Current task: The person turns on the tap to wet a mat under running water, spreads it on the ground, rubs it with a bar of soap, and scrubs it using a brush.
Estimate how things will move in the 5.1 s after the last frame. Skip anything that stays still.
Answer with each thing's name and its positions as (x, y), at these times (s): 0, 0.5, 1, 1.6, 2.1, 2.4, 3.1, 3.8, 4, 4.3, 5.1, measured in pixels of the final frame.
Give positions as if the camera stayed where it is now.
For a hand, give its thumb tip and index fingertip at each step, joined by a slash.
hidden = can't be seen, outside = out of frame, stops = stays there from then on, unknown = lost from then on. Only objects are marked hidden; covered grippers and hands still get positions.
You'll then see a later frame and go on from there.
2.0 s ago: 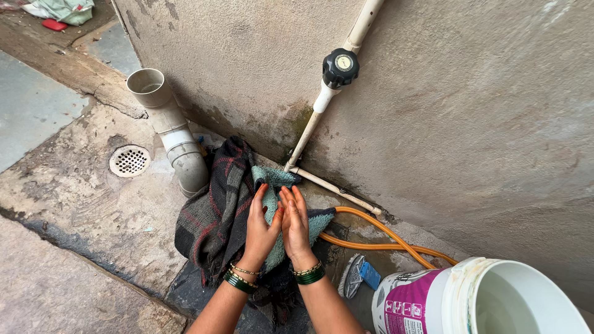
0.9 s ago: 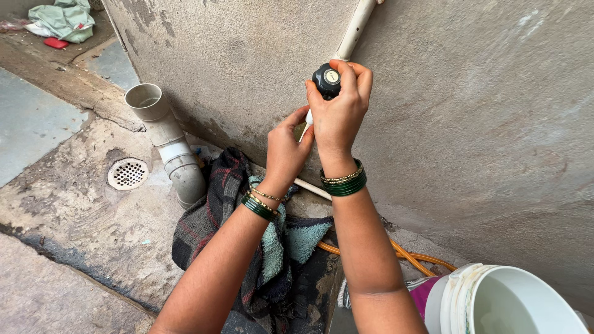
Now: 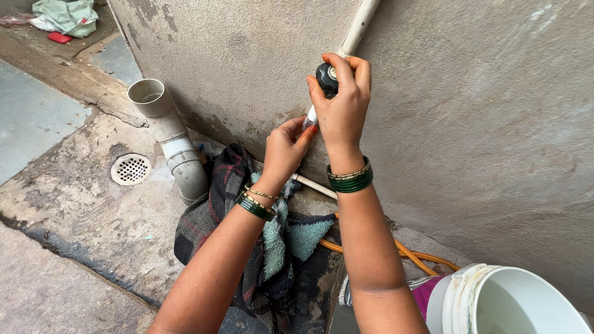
teal mat with navy flower: (273, 241) (273, 241) (273, 241) (267, 212) (246, 218) (253, 213) (264, 213) (267, 218) (267, 214) (264, 232) (264, 232)
left hand: (313, 129)/(308, 120) (263, 209)/(266, 204) (249, 231)/(246, 222) (261, 247)/(248, 237) (208, 227)/(204, 227) (242, 229)/(219, 216) (235, 237)/(236, 231) (243, 239)/(240, 232) (251, 225)/(243, 221) (277, 149)/(271, 137) (337, 95)/(330, 58)
right hand: (306, 82)/(326, 59) (278, 195)/(270, 193) (265, 212)/(262, 213) (256, 221)/(252, 215) (259, 218)/(254, 212) (263, 238)/(254, 225) (261, 242)/(260, 216) (252, 263)/(247, 242) (267, 226)/(262, 220) (267, 199)/(259, 198) (265, 199)/(257, 193)

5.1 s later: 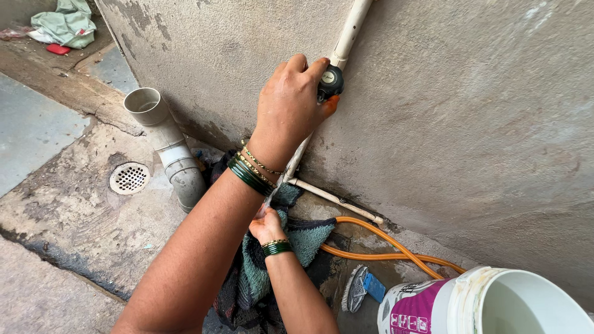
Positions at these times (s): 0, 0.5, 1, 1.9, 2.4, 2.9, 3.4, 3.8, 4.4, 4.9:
teal mat with navy flower: (263, 241) (261, 226) (264, 228) (266, 233) (272, 231) (275, 228) (273, 228) (274, 220) (274, 228) (273, 231)
left hand: (334, 100)/(325, 63) (249, 229)/(247, 222) (249, 253)/(254, 234) (243, 264)/(240, 241) (256, 287)/(252, 256) (255, 282)/(255, 255) (264, 271)/(254, 259) (262, 259)/(256, 234) (254, 243)/(255, 237) (258, 249)/(252, 232)
right hand: (265, 205)/(257, 199) (262, 209)/(257, 211) (274, 226)/(272, 219) (271, 234)/(268, 221) (251, 268)/(256, 244) (256, 261)/(257, 245) (264, 238)/(263, 228) (257, 227)/(253, 224) (260, 228)/(255, 225) (265, 229)/(258, 226)

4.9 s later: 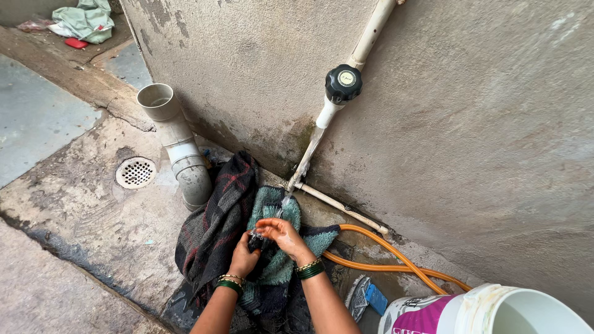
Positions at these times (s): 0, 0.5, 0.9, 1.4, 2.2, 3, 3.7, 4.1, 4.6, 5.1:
teal mat with navy flower: (274, 232) (272, 233) (271, 237) (281, 218) (269, 232) (266, 224) (273, 205) (255, 219) (312, 188) (257, 233)
shaggy navy mat with teal border: (319, 242) (319, 242) (319, 242) (319, 242) (319, 242) (319, 242) (248, 253) (130, 240) (255, 212) (76, 249)
dark plaid cloth with red stripes: (215, 225) (215, 225) (215, 225) (215, 225) (220, 228) (194, 244) (179, 238) (172, 213) (165, 250) (124, 297)
left hand: (258, 249)/(253, 231) (257, 250)/(253, 229) (251, 242)/(251, 232) (264, 239)/(250, 205) (195, 237)/(190, 237) (284, 330)/(286, 281) (201, 254)/(200, 232) (63, 250)/(59, 237) (208, 218)/(201, 187) (69, 244)/(27, 236)
right hand: (266, 229)/(259, 225) (271, 231)/(280, 217) (282, 227)/(280, 226) (296, 199)/(285, 199) (265, 233)/(269, 211) (286, 214)/(273, 204) (305, 201)/(292, 185) (293, 204)/(280, 187) (321, 187)/(312, 170) (290, 209)/(280, 196)

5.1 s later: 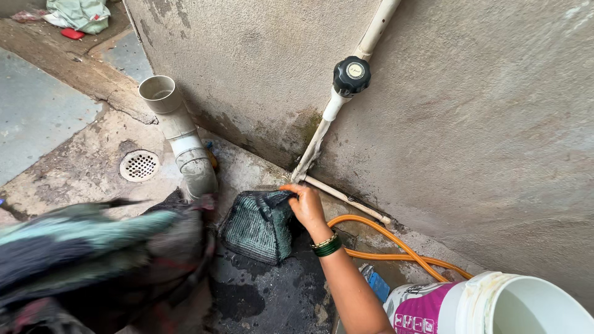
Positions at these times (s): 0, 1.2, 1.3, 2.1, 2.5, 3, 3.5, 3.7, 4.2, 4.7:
teal mat with navy flower: (260, 225) (262, 227) (264, 225) (263, 224) (270, 224) (266, 176) (251, 248) (253, 247) (250, 236) (249, 238)
dark plaid cloth with red stripes: (130, 292) (55, 266) (50, 264) stops
right hand: (293, 201)/(282, 188) (266, 212)/(257, 204) (267, 213)/(259, 205) (282, 225)/(283, 221) (289, 241)/(295, 229) (321, 185)/(308, 172) (272, 242)/(268, 233) (271, 230)/(276, 223) (245, 228)/(266, 208) (247, 226)/(262, 208)

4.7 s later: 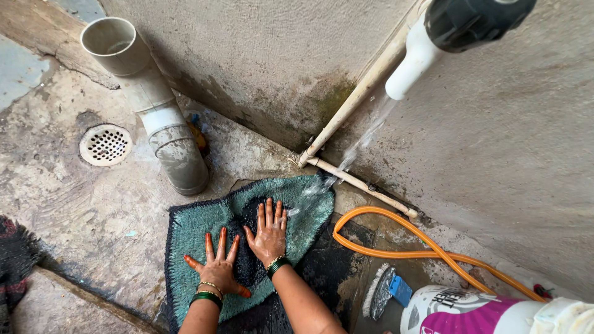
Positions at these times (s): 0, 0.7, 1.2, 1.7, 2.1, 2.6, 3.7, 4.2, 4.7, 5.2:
teal mat with navy flower: (249, 239) (251, 241) (253, 239) (256, 256) (251, 259) (247, 250) (259, 247) (256, 240) (257, 229) (245, 207)
left hand: (251, 301)/(238, 236) (249, 299)/(236, 234) (255, 296)/(232, 238) (261, 320)/(224, 270) (270, 313)/(228, 272) (255, 283)/(241, 259) unknown
right hand: (245, 225)/(263, 202) (298, 221)/(302, 212) (301, 219)/(333, 215) (320, 232)/(339, 215) (243, 230)/(267, 197) (256, 247)/(270, 223) (240, 245)/(252, 212) (262, 234)/(267, 224) (304, 185)/(306, 180) (270, 165)/(286, 141)

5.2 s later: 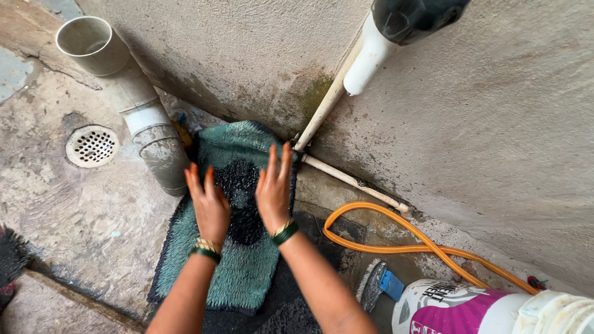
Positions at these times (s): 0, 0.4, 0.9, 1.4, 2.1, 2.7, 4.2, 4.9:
blue soap bar: (392, 285) (392, 285) (392, 285) (392, 285) (385, 264) (248, 236) (214, 229) (221, 232)
left hand: (216, 191)/(209, 170) (258, 272)/(242, 243) (271, 285)/(253, 242) (268, 292)/(251, 244) (270, 297)/(251, 243) (267, 295)/(239, 249) (257, 311)/(200, 280) (259, 310)/(201, 278)
right hand: (261, 169)/(276, 145) (258, 226)/(267, 201) (280, 231)/(291, 226) (304, 264)/(309, 260) (374, 267)/(398, 246) (238, 248)/(249, 223) (205, 241)/(208, 226) (210, 243)/(217, 225)

